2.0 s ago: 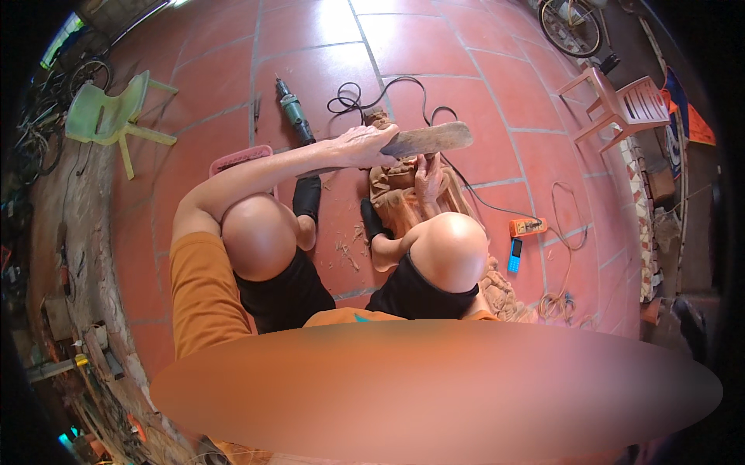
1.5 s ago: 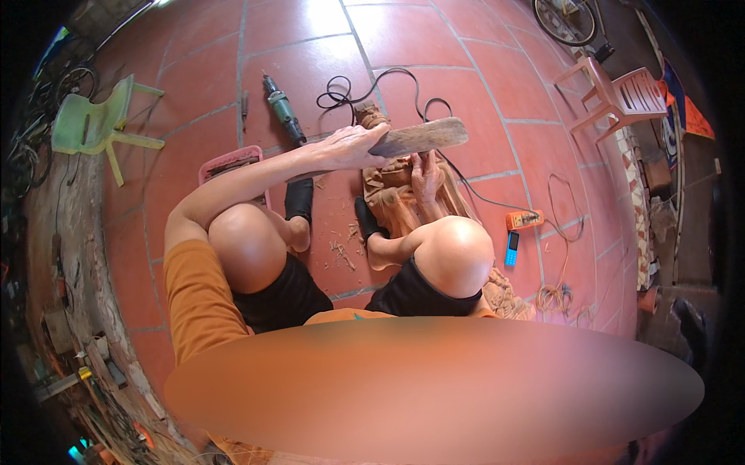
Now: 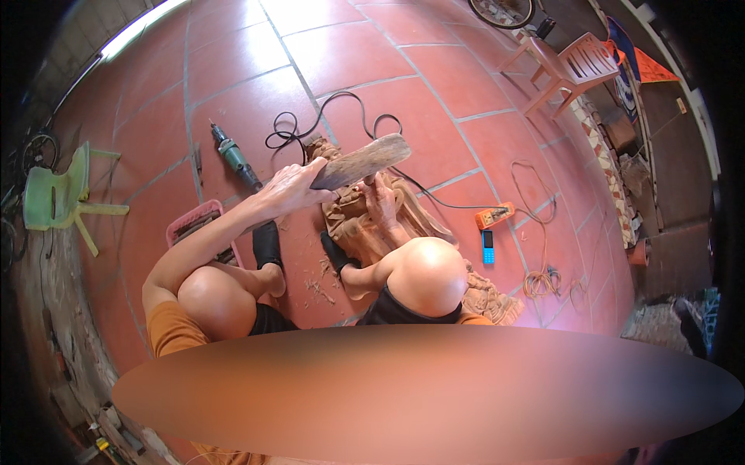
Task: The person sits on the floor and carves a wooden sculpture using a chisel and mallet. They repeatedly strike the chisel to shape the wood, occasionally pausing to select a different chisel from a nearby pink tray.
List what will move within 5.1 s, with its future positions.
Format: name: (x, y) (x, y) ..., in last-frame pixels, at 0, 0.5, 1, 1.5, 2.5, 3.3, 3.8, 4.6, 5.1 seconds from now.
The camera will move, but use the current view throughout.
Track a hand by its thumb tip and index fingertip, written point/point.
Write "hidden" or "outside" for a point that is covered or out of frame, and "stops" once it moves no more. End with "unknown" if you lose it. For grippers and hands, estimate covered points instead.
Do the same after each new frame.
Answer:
long flat wooden mallet: (332, 176) (326, 174) (325, 170) (321, 161) (318, 173) (314, 175) (314, 175) (315, 168) (318, 166)
carving chisel: (369, 180) (364, 176) (360, 174) (360, 172) (357, 176) (356, 177) (355, 177) (390, 163) (376, 164)
left hand: (331, 196)/(321, 171) (327, 193)/(318, 167) (325, 191)/(315, 170) (324, 182)/(313, 160) (321, 195)/(311, 171) (314, 195)/(306, 177) (314, 195)/(307, 174) (323, 187)/(316, 170) (326, 186)/(322, 165)
right hand: (361, 183)/(367, 177) (354, 179)/(361, 175) (352, 180)/(359, 174) (351, 180)/(360, 170) (350, 181)/(359, 174) (347, 182)/(357, 172) (347, 182)/(357, 172) (379, 168)/(378, 164) (368, 171)/(369, 168)

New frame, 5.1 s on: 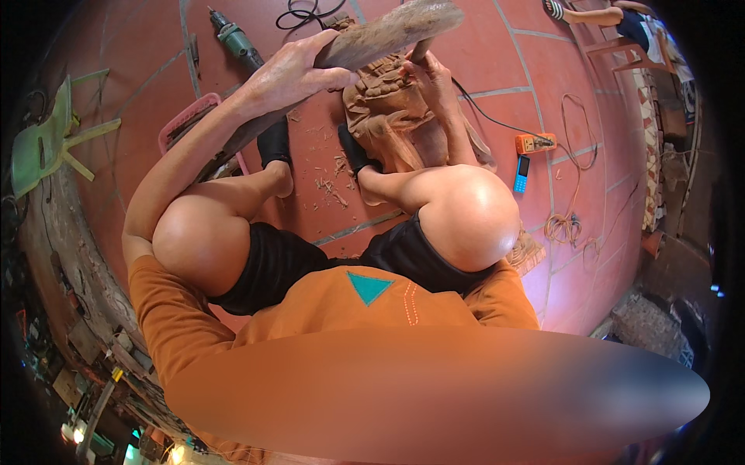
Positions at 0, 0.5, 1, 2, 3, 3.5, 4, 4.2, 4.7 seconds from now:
long flat wooden mallet: (342, 51) (338, 57) (337, 57) (330, 66) stops
carving chisel: (417, 56) (396, 61) (400, 60) (436, 52) (399, 70) stops
left hand: (351, 78)/(347, 51) (343, 75)/(339, 48) (340, 79)/(332, 60) (336, 88)/(329, 70) (332, 84)/(326, 64) stops
right hand: (405, 62)/(407, 59) (394, 66)/(399, 57) (391, 69)/(401, 56) (427, 55)/(422, 54) (391, 77)/(397, 64) stops

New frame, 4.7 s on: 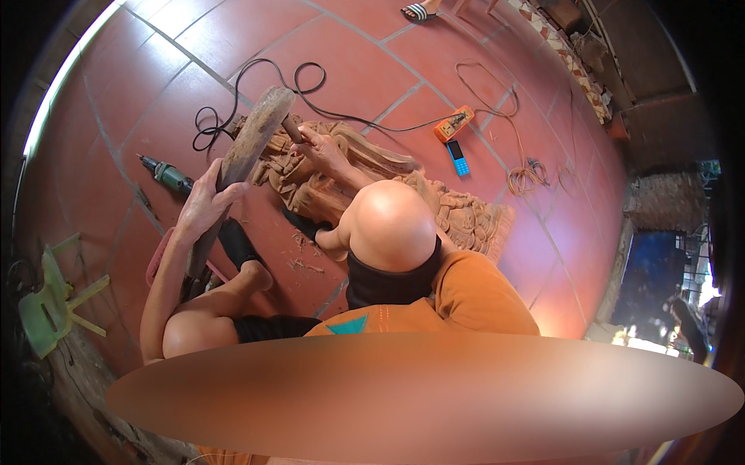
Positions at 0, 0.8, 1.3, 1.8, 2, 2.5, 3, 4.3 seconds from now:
long flat wooden mallet: (234, 170) (235, 169) (235, 160) (237, 162) (238, 161) (230, 149) (231, 150) (242, 156)
carving chisel: (297, 137) (296, 136) (334, 110) (320, 114) (312, 116) (295, 121) (290, 125) (299, 128)
left hand: (244, 184)/(233, 171) (245, 183)/(234, 170) (246, 175)/(235, 158) (249, 174)/(238, 159) (250, 175)/(239, 159) (245, 162)/(231, 142) (240, 163)/(227, 145) (253, 166)/(238, 142)
right hand: (292, 148)/(293, 138) (293, 148)/(294, 137) (323, 119)/(321, 115) (310, 126)/(309, 112) (304, 128)/(303, 117) (293, 137)/(291, 123) (291, 136)/(287, 124) (296, 137)/(298, 128)

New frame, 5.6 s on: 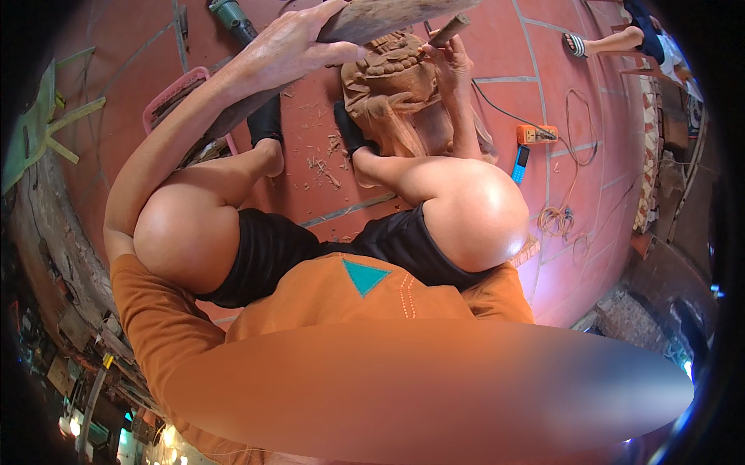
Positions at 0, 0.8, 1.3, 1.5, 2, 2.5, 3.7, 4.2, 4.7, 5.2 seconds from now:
long flat wooden mallet: (352, 26) (364, 39) (354, 29) (357, 29) (378, 16) (383, 25) (390, 12) (355, 10) (365, 9) (378, 21)
left hand: (359, 52)/(343, 18) (361, 59)/(354, 22) (361, 54)/(352, 20) (360, 55)/(351, 21) (380, 48)/(372, 4) (385, 51)/(363, 18) (388, 41)/(363, 11) (367, 33)/(346, 13) (377, 37)/(357, 3) (377, 53)/(366, 13)
right hand: (424, 45)/(430, 38) (423, 53)/(429, 45) (432, 41)/(444, 38) (425, 38)/(439, 39) (412, 38)/(437, 38) (412, 37)/(437, 37) (418, 34)/(439, 35) (434, 41)/(441, 27) (426, 44)/(427, 28) (423, 44)/(419, 31)

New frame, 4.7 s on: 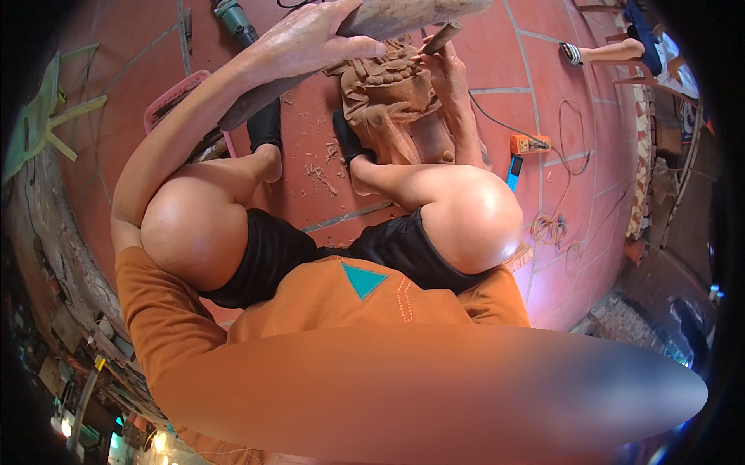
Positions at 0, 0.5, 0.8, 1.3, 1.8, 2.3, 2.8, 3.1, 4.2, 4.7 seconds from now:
long flat wooden mallet: (370, 20) (381, 32) (380, 19) (384, 23) (381, 42) (365, 23) (376, 28) (378, 45) (365, 34) (385, 26)
carving chisel: (433, 45) (423, 50) (426, 47) (431, 50) (424, 56) (457, 56) (441, 53) (432, 59) (455, 56) (441, 53)
left hand: (380, 47)/(362, 13) (379, 63)/(370, 24) (385, 49)/(370, 13) (383, 54)/(372, 17) (378, 64)/(369, 24) (369, 49)/(354, 13) (379, 54)/(373, 12) (381, 64)/(376, 25) (365, 62)/(354, 31) (398, 56)/(393, 7)
right hand: (424, 56)/(426, 39) (422, 55)/(418, 43) (419, 56)/(419, 44) (421, 59)/(422, 46) (415, 59)/(422, 52) (445, 56)/(447, 50) (424, 57)/(432, 46) (415, 58)/(428, 53) (441, 53)/(452, 46) (423, 54)/(442, 55)

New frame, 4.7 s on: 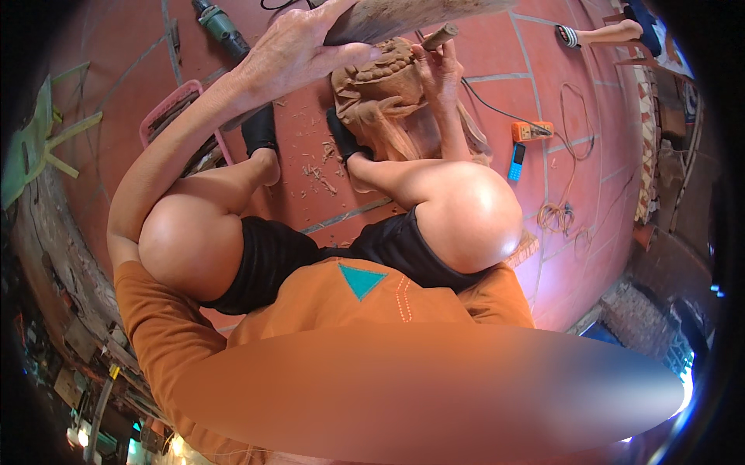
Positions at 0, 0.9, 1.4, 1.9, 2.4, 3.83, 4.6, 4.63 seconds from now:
long flat wooden mallet: (361, 22) (377, 30) (374, 18) (365, 12) (351, 9) (199, 125) (365, 15) (368, 16)
carving chisel: (431, 43) (443, 46) (434, 36) (412, 29) (410, 26) (445, 31) (423, 30) (424, 26)
left hand: (377, 52)/(368, 1) (378, 57)/(363, 19) (378, 46)/(367, 9) (368, 39)/(354, 8) (363, 35)/(344, 5) (259, 44)/(254, 34) (373, 43)/outside (377, 48)/(360, 2)
right hand: (412, 46)/(432, 45) (424, 47)/(436, 43) (420, 43)/(427, 33) (400, 38)/(409, 29) (398, 36)/(408, 25) (430, 28)/(437, 24) (404, 34)/(420, 27) (404, 33)/(421, 26)

